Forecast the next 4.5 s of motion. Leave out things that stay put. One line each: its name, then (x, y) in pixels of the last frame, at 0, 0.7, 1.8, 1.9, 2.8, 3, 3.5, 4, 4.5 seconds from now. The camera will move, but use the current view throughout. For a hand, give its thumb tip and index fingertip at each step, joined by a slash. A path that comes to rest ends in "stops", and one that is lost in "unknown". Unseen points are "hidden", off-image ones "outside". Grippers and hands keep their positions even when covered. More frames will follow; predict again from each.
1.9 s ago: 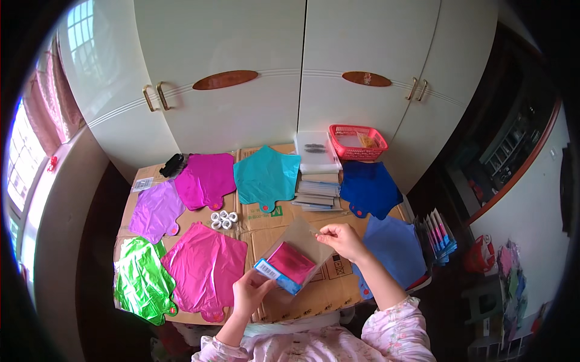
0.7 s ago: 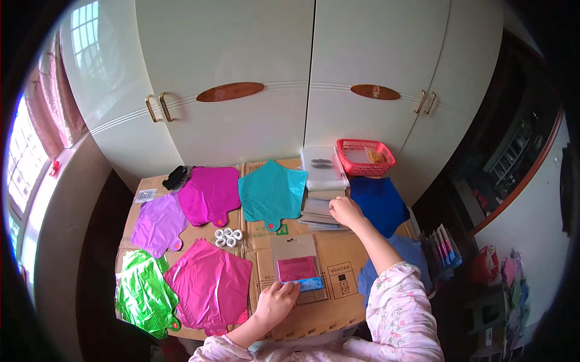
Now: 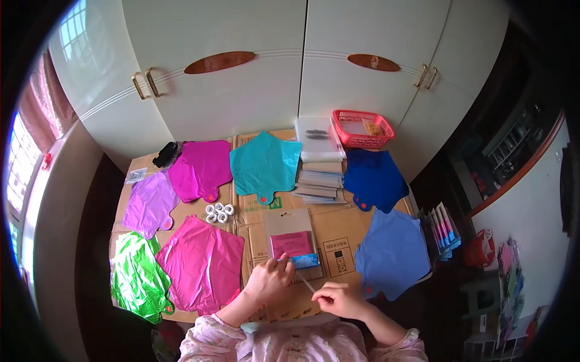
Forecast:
left hand: (284, 273)/(285, 263) (287, 275)/(287, 268) (286, 273)/(286, 269) (286, 273)/(286, 269) (310, 279)/(307, 274) (311, 278)/(307, 274) (311, 278)/(308, 273) (257, 271)/(259, 274) (266, 289)/(271, 281)
right hand: (320, 299)/(316, 298) (311, 292)/(313, 282) (315, 270)/(312, 263) (315, 269)/(313, 262) (325, 269)/(312, 261) (325, 269)/(312, 261) (324, 269)/(310, 261) (316, 275)/(311, 263) (315, 273)/(318, 270)

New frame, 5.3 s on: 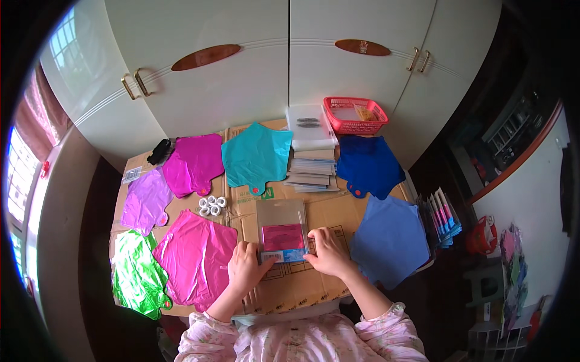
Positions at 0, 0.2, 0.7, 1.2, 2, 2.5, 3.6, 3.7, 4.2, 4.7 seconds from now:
clear packet with folded pink balloons and blue label: (282, 233) (281, 227) (307, 229) (459, 193) (447, 214) hidden hidden hidden hidden hidden
left hand: (271, 257)/(257, 248) (272, 254)/(267, 247) (279, 255)/(288, 256) (286, 256)/(292, 257) (244, 324)/(247, 325) (204, 330)/(202, 329) (192, 335)/(191, 334) (166, 330)/(164, 328) (184, 299)/(177, 287) (189, 300)/(187, 296)
right hand: (306, 256)/(310, 236) (304, 251)/(309, 236) (337, 255)/(329, 261) (466, 221)/(470, 212) (461, 211)/(462, 207) (284, 290)/(279, 281) (193, 299)/(193, 296) (191, 296)/(193, 293) (189, 292)/(195, 285) (192, 259)/(195, 258)

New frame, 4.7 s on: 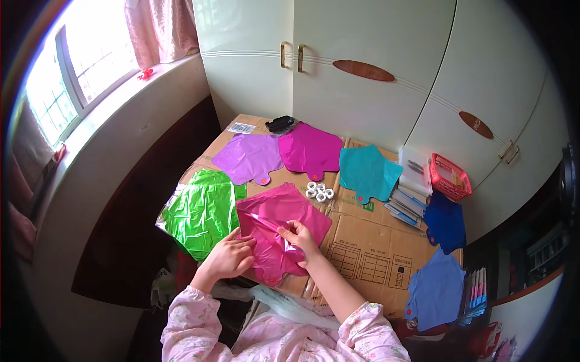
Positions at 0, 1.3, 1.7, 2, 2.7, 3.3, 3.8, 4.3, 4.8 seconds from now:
pink star foil balloon: (281, 230) (387, 262) (378, 264) (381, 263) (387, 261) stops
left hand: (250, 260)/(249, 255) (333, 274)/(346, 251) (345, 282)/(364, 264) (365, 283)/(380, 265) (370, 297)/(387, 280) (385, 304)/(399, 294) (396, 307)/(406, 306) (409, 307)/(415, 307) (410, 300)/(416, 300)
right hand: (279, 226)/(281, 226) (337, 296)/(348, 279) (408, 292)/(418, 283) (407, 298)/(412, 291) (379, 322)/(405, 302) (391, 322)/(398, 314) (401, 308)/(403, 308) (414, 307)/(414, 311) (443, 305)/(441, 307)

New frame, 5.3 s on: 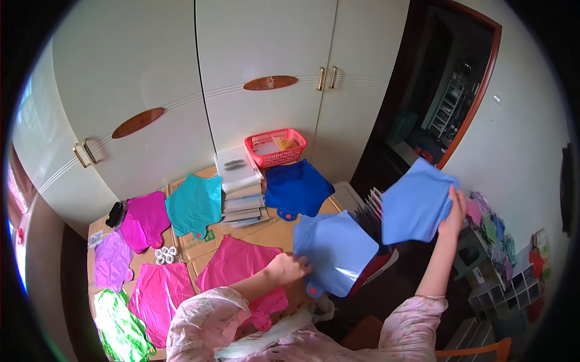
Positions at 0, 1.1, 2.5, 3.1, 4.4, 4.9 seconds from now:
light blue star foil balloon: (417, 205) (302, 191) (318, 188) (361, 177) (211, 191) (210, 201)
dark blue star foil balloon: (296, 188) (296, 188) (288, 199) (356, 153) (180, 181) (174, 201)
left hand: (298, 271)/(308, 267) (293, 264)/(291, 245) (276, 213)/(276, 206) (274, 213)/(281, 205) (170, 223)/(169, 218) (172, 239)/(172, 233)
right hand: (452, 187)/(449, 187) (276, 209)/(278, 209) (287, 191)/(289, 192) (376, 132)/(380, 132) (186, 217)/(188, 217) (190, 232)/(192, 231)

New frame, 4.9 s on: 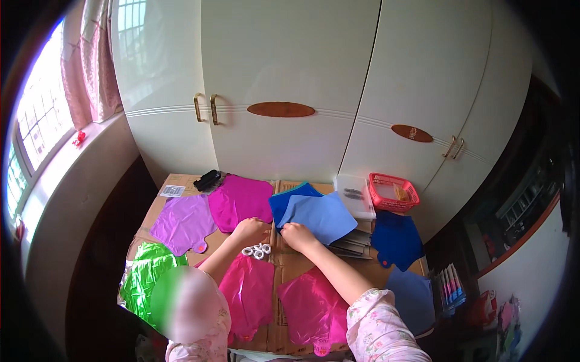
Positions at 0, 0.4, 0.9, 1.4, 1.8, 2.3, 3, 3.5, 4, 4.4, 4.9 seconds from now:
light blue star foil balloon: (321, 217) (323, 217) (325, 216) (343, 215) (362, 203) (358, 142) (265, 208) (267, 208) (287, 199) (305, 192) (225, 167)
dark blue star foil balloon: (288, 202) (288, 200) (287, 202) (316, 197) (328, 168) (349, 114) (228, 198) (228, 196) (223, 183) (218, 170) (212, 150)
teal star foil balloon: hidden hidden hidden (298, 207) (349, 166) (346, 174) (253, 179) (251, 176) (248, 173) (317, 174) hidden
magenta star foil balloon: (240, 201) (240, 201) (240, 201) (240, 201) (240, 201) (240, 201) (240, 201) (231, 221) (249, 195) (303, 140) (201, 142)
left hand: (266, 234)/(268, 229) (275, 235)/(281, 228) (281, 234)/(280, 231) (292, 235)/(289, 215) (291, 237)/(293, 215) (287, 229)/(286, 207) (219, 232)/(218, 225) (221, 228)/(223, 221) (232, 229)/(230, 218) (237, 231)/(237, 213) (185, 235)/(182, 223)
right hand: (286, 235)/(287, 235) (285, 231)/(287, 229) (287, 230)/(290, 224) (306, 206)/(306, 205) (375, 157)/(374, 161) (336, 134)/(332, 131) (230, 231)/(234, 228) (231, 224)/(237, 219) (263, 184)/(264, 189) (328, 127)/(329, 134) (208, 198)/(212, 199)

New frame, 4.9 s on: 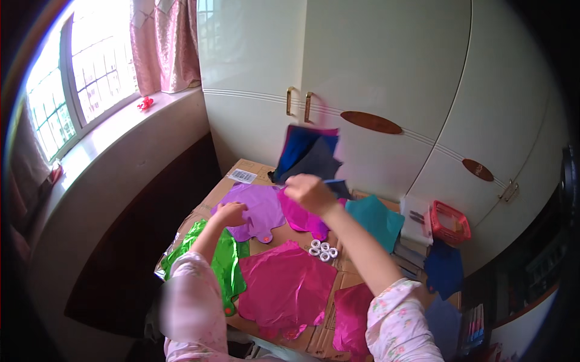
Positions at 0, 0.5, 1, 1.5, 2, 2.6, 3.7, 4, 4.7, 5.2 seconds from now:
light blue star foil balloon: (315, 167) (274, 211) (277, 211) (277, 209) (295, 225) (299, 166) (229, 270) (230, 269) (279, 260) (378, 281)
dark blue star foil balloon: (304, 147) (234, 204) (235, 203) (236, 202) (251, 184) (287, 146) (185, 273) (184, 273) hidden hidden
magenta star foil balloon: (290, 136) (230, 192) (225, 202) (224, 199) (240, 176) (275, 130) (167, 281) (167, 280) (292, 169) hidden
lilac star foil balloon: (255, 208) hidden hidden hidden (260, 190) (275, 121) hidden hidden (250, 173) (397, 159)
green star foil balloon: (212, 261) (212, 261) (212, 261) (212, 261) (212, 261) (212, 261) (198, 305) (198, 306) (231, 247) (371, 233)
left hand: (247, 222)/(245, 210) (227, 240)/(225, 220) (233, 235)/(235, 229) (235, 229)/(233, 228) (237, 231)/(218, 214) (214, 240)/(201, 221) (191, 305)/(187, 297) (197, 310)/(196, 302) (195, 303)/(199, 295) (195, 293)/(195, 288)
right hand: (291, 192)/(295, 195) (247, 241)/(249, 241) (245, 232)/(248, 228) (243, 231)/(249, 228) (282, 187)/(282, 189) (290, 178)/(282, 172) (207, 298)/(207, 295) (204, 297)/(207, 293) (295, 187)/(291, 187) (423, 184)/(419, 182)

